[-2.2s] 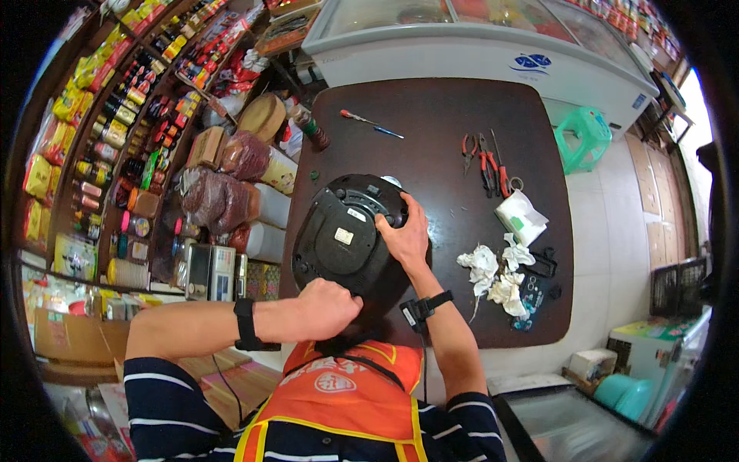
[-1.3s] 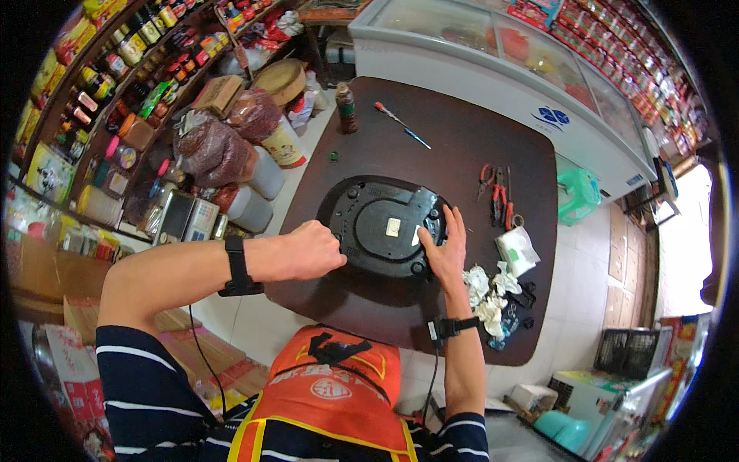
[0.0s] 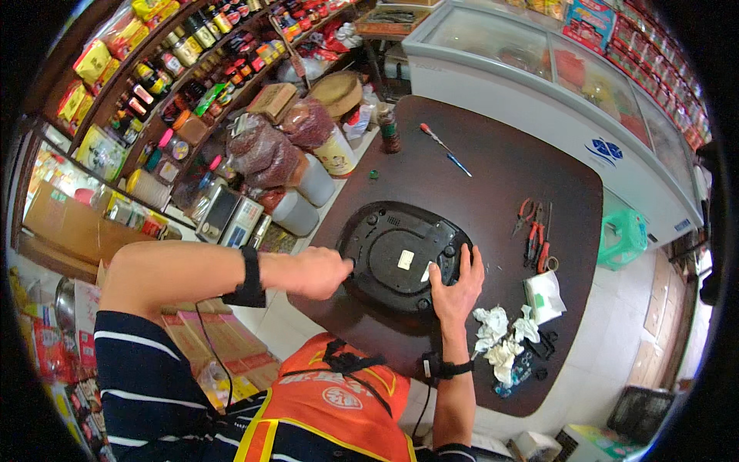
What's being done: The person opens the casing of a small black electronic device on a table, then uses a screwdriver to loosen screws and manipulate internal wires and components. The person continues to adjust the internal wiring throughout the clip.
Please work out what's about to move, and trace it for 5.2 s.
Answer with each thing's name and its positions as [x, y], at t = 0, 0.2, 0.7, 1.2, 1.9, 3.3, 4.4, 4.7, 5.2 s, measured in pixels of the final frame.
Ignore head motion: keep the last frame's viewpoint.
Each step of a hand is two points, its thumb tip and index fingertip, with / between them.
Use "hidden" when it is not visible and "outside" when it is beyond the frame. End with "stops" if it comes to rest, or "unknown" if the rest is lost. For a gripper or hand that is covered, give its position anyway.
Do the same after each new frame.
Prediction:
black cooker bottom cover: [402, 256] [399, 254] [399, 256] [404, 253] [409, 248] [407, 245] [406, 244] [409, 242] [413, 246]
left hand: [329, 281]/[329, 275] [326, 276]/[325, 268] [335, 281]/[337, 267] [329, 271]/[328, 264] [335, 277]/[340, 265] [340, 282]/[343, 271] [327, 277]/[334, 267] [326, 276]/[341, 265] [337, 294]/[339, 277]
right hand: [435, 267]/[467, 245] [433, 265]/[464, 243] [435, 265]/[466, 244] [439, 263]/[470, 242] [444, 251]/[472, 229] [428, 286]/[471, 276] [437, 286]/[475, 273] [441, 286]/[477, 273] [446, 287]/[479, 277]

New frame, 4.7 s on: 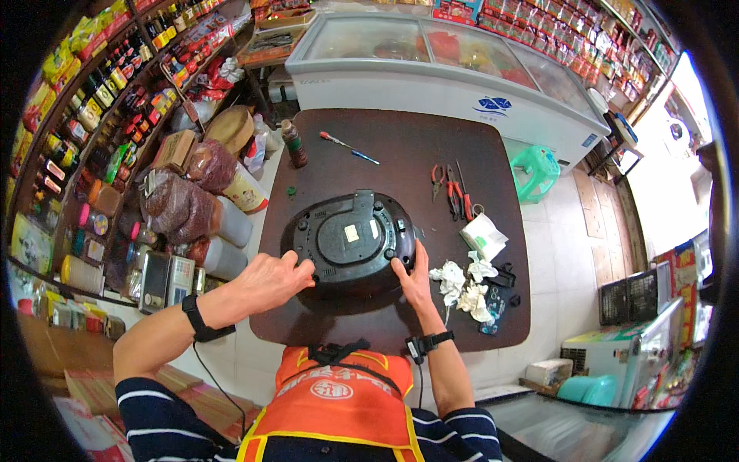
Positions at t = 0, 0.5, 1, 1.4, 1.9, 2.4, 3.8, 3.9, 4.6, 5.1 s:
left hand: [290, 287]/[300, 271] [308, 296]/[304, 279] [314, 290]/[310, 266] [314, 291]/[313, 272] [305, 289]/[312, 272] [297, 285]/[302, 268] [308, 287]/[308, 268] [308, 288]/[311, 269] [309, 285]/[312, 263] [310, 282]/[314, 258]
right hand: [392, 262]/[417, 240] [397, 261]/[420, 243] [399, 262]/[404, 249] [398, 260]/[397, 253] [397, 261]/[397, 253] [399, 261]/[398, 255] [399, 261]/[399, 253] [399, 261]/[399, 254] [397, 260]/[397, 253] [398, 261]/[403, 244]

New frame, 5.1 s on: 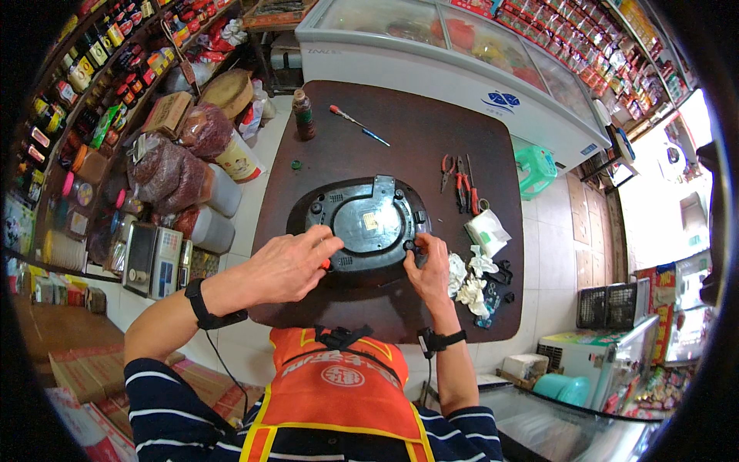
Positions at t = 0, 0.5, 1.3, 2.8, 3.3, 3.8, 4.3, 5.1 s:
orange-handled screwdriver: [324, 263] [321, 264] [315, 266] hidden [306, 255] [302, 233] [303, 225] [299, 251]
small metal screw: hidden hidden hidden hidden hidden [354, 245] [424, 220] [441, 221]
left hand: [328, 273]/[335, 248] [320, 276]/[332, 248] [319, 273]/[311, 252] [327, 272]/[315, 258] [310, 267]/[296, 248] [303, 248]/[289, 219] [307, 242]/[292, 213] [289, 267]/[274, 245]
right hand: [411, 252]/[419, 236] [412, 252]/[421, 234] [412, 251]/[417, 238] [381, 258]/[381, 249] [377, 260]/[377, 249] [349, 256]/[356, 233] [423, 228]/[425, 225] [442, 226]/[446, 221]

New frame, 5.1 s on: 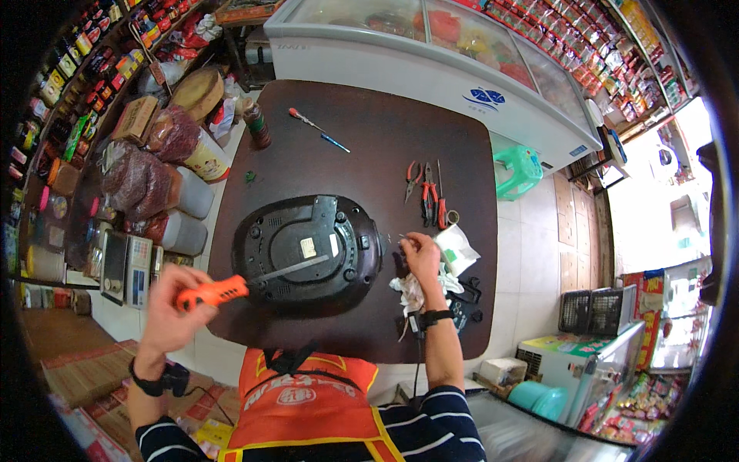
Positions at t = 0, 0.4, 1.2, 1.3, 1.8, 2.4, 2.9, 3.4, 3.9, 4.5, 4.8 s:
black rice cooker body: [307, 259] [307, 259] [307, 260] [309, 259] [314, 259] [314, 258] [315, 257] [316, 251] [314, 250] [328, 250] [325, 248]
black cooker bottom cover: [304, 248] [304, 248] [304, 248] [307, 249] [314, 245] [312, 246] [314, 246] [310, 238] [309, 241] [317, 248] [326, 239]
orange-handled screwdriver: [225, 291] [295, 335] [261, 316] [261, 316] [261, 316] [261, 316] [261, 316] [261, 316] [261, 316] hidden hidden
left hand: [214, 308]/[198, 287] [287, 341]/[295, 329] [250, 299]/[251, 295] [232, 263]/[231, 260] [267, 258]/[259, 226] [283, 247]/[268, 215] [283, 228]/[292, 194] [283, 232]/[292, 202] [280, 232]/[287, 204] [327, 213]/[330, 200] [322, 222]/[328, 207]
right hand: [403, 242]/[409, 236] [418, 231]/[422, 221] [357, 291]/[387, 273] [351, 291]/[384, 276] [365, 260]/[388, 247] [358, 265]/[380, 253] [361, 256]/[385, 234] [357, 242]/[368, 226] [352, 241]/[362, 226] [355, 202]/[351, 203] [349, 209]/[347, 206]

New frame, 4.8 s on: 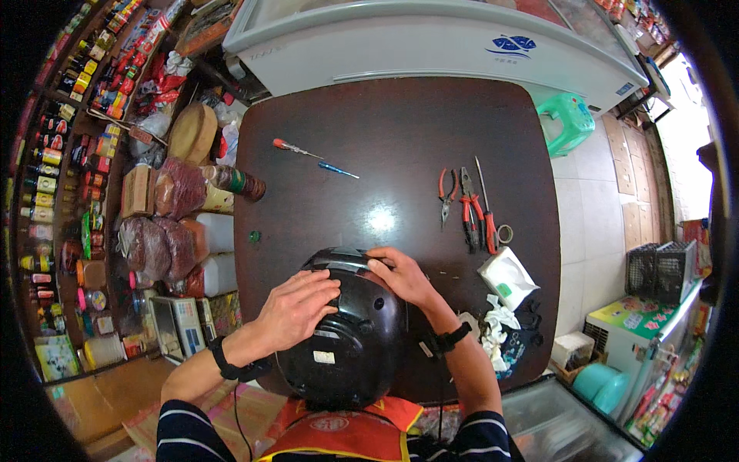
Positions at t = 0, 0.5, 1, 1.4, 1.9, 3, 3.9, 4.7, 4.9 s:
black rice cooker body: [352, 312] [351, 314] [347, 313] [346, 309] [347, 328] stops
black cooker bottom cover: [338, 336] [337, 336] [335, 344] [324, 359] [302, 375] [254, 392] [256, 374] stops
left hand: [332, 310]/[335, 292] [331, 312]/[335, 294] [327, 321]/[331, 302] [298, 344]/[299, 329] [248, 359]/[242, 348] [203, 378]/[196, 352] [202, 388]/[206, 361] [202, 385]/[204, 358] [201, 383]/[203, 356]
right hand: [370, 263]/[369, 253] [369, 267]/[369, 258] [372, 263]/[371, 255] [382, 267]/[382, 254] [357, 424]/[348, 399] outside/[276, 460] [269, 432]/[267, 422] [305, 399]/[311, 398] [309, 395]/[313, 396]

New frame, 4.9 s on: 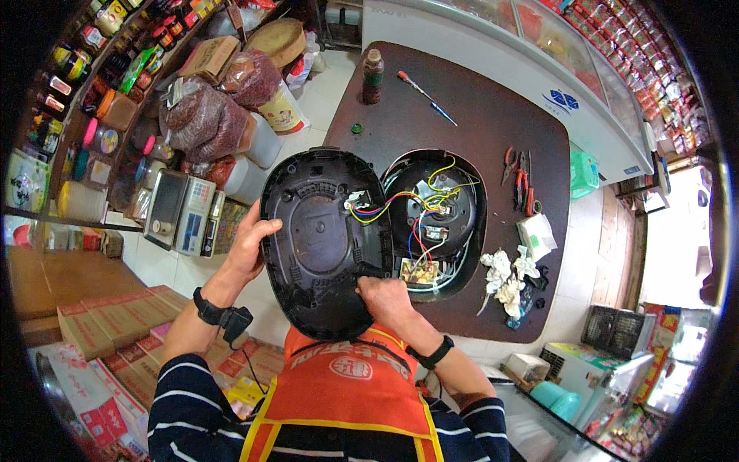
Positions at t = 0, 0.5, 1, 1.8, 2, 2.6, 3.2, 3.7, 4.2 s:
left hand: [277, 222]/[285, 197] [278, 214]/[286, 189] [276, 210]/[283, 189] [268, 206]/[271, 184] [268, 210]/[270, 187] [269, 210]/[272, 188] [274, 208]/[267, 187] [271, 201]/[281, 186] [271, 197]/[284, 191]
right hand: [361, 290]/[367, 290] [400, 275]/[398, 280] [433, 272]/[424, 282] [505, 274]/[508, 274] [515, 272]/[517, 271] [507, 278]/[516, 269] [498, 273]/[498, 272] [498, 270]/[506, 254] [452, 252]/[459, 234]

